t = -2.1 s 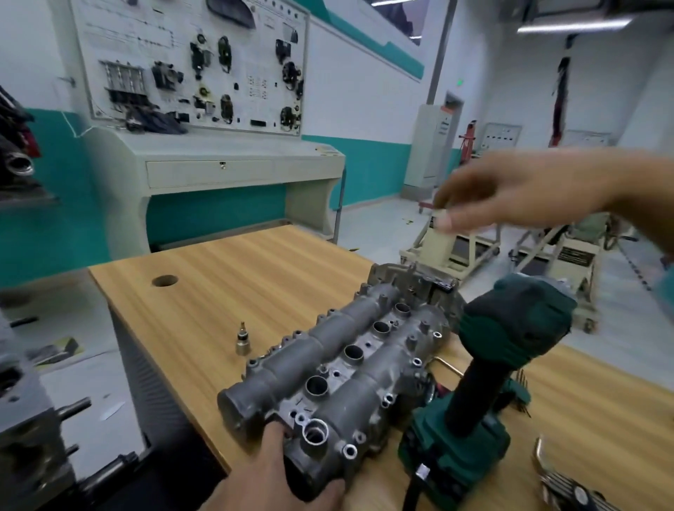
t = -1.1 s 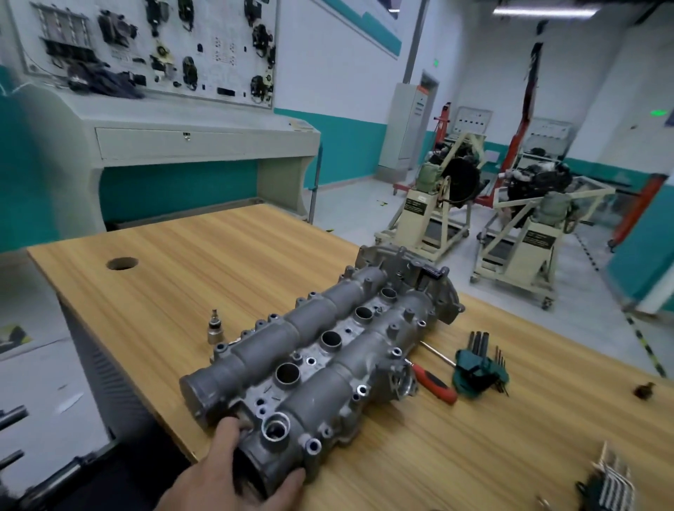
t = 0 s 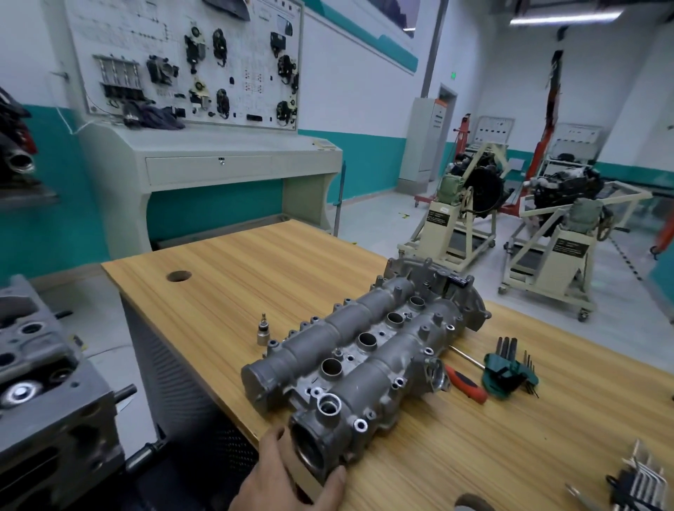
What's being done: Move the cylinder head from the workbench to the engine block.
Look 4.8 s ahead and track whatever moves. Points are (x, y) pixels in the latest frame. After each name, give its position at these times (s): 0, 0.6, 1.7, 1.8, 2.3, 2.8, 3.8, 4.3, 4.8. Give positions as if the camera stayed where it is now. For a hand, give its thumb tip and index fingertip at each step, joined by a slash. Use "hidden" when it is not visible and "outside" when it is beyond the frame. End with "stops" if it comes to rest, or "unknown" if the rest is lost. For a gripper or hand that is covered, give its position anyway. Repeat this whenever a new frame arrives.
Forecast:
grey aluminium cylinder head: (366, 353) (366, 353) (370, 356) (370, 357) (380, 351) (276, 265) outside outside outside

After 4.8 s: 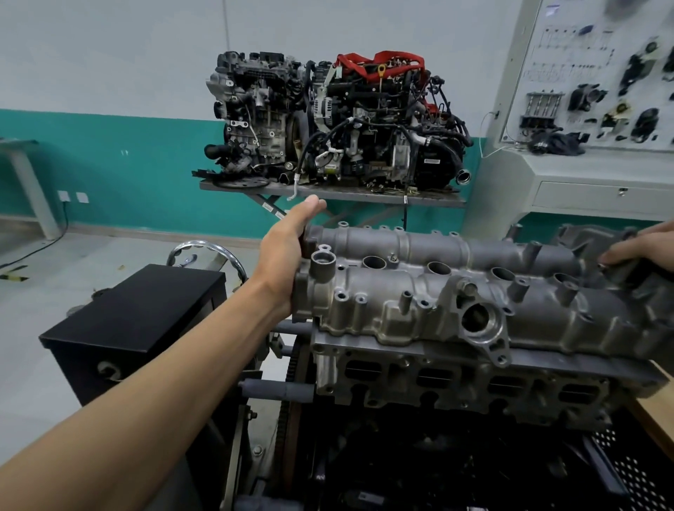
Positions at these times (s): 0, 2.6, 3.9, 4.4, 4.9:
grey aluminium cylinder head: (474, 295) hidden hidden (402, 294) (426, 275)

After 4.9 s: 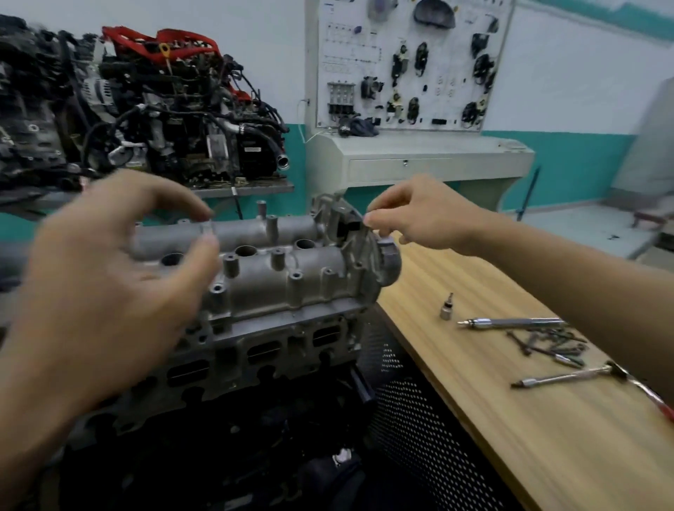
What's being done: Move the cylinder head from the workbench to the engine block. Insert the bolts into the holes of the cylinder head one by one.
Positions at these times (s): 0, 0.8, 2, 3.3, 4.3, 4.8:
bunch of steel bolts: (550, 343) (550, 343) (504, 320) (513, 321) (498, 339) (490, 331)
left hand: (212, 232)/(220, 212) (506, 352)/(505, 341) (494, 308)/(504, 318) (507, 302)/(516, 318) (493, 304)/(513, 315) (480, 305)/(491, 312)
right hand: (362, 218)/(362, 228) (538, 333)/(516, 328) (556, 312)/(554, 311) (548, 352)/(544, 348) (501, 325)/(482, 325) (507, 364)/(525, 367)

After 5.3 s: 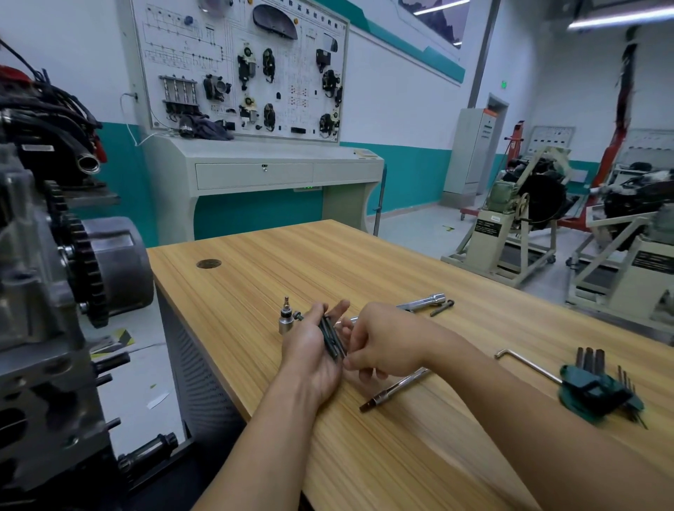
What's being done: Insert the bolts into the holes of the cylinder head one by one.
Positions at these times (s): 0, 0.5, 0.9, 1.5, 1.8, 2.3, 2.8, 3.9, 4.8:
bunch of steel bolts: (330, 337) (327, 327) (325, 338) (327, 336) (327, 331) (328, 335) (346, 332) (322, 340) (330, 343)
long steel bolt: hidden hidden hidden (402, 311) (339, 292) (353, 287) (344, 261) hidden hidden
left hand: (323, 301)/(339, 302) (347, 298)/(354, 313) (335, 293)/(324, 328) (335, 292)/(341, 317) (326, 288)/(354, 307) (341, 300)/(349, 305) (349, 286)/(374, 307) (318, 289)/(324, 320) (326, 290)/(342, 315)
right hand: (345, 361)/(357, 375) (429, 302)/(420, 302) (421, 324)/(403, 319) (415, 311)/(414, 317) (354, 299)/(349, 308) (365, 296)/(362, 304) (351, 273)/(347, 275) (400, 307)/(390, 313) (391, 339)/(391, 338)

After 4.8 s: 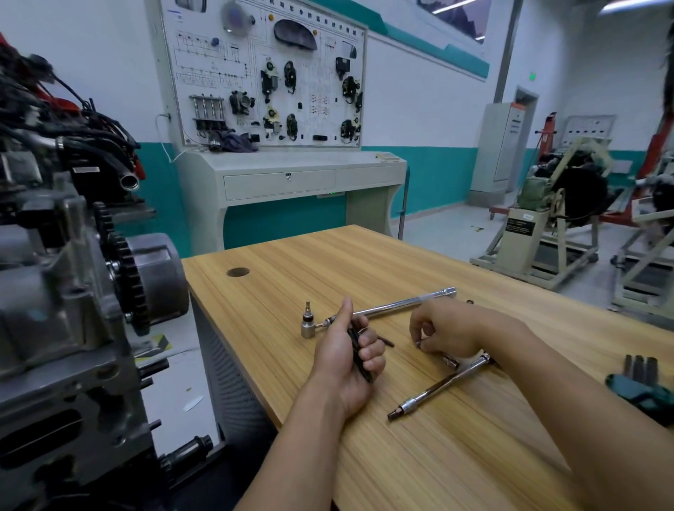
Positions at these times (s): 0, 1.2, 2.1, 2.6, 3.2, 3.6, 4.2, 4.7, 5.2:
bunch of steel bolts: (356, 350) (362, 344) (176, 302) hidden outside outside outside outside outside
long steel bolt: hidden hidden (208, 305) outside outside outside outside outside outside
left hand: (351, 297)/(367, 322) (367, 301)/(379, 323) (214, 300)/(223, 324) unknown
right hand: (418, 345)/(418, 345) (472, 319)/(471, 322) (191, 323)/(140, 247) outside outside outside outside outside outside

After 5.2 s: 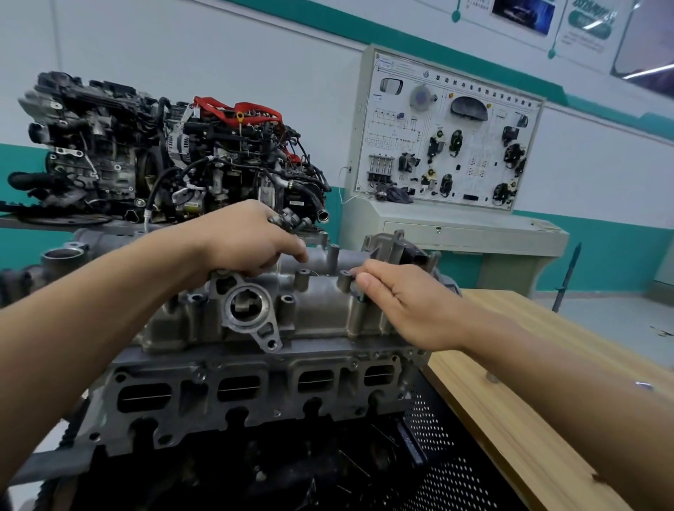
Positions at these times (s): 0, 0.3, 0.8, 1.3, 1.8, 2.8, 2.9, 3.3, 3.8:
bunch of steel bolts: (286, 223) (303, 239) (304, 246) (303, 244) (303, 243) (303, 242) (303, 241) (266, 207) (381, 269)
left hand: (302, 251)/(295, 265) (314, 265)/(296, 283) (326, 287)/(322, 285) (323, 278)/(312, 282) (322, 282)/(314, 283) (324, 278)/(316, 282) (325, 276)/(316, 282) (296, 217)/(271, 242) (391, 287)/(358, 281)
right hand: (357, 277)/(358, 299) (348, 271)/(363, 299) (338, 275)/(353, 302) (373, 287)/(363, 278) (338, 274)/(382, 287) (387, 272)/(366, 275) (362, 283)/(350, 277) (353, 247)/(392, 272) (395, 264)/(423, 280)

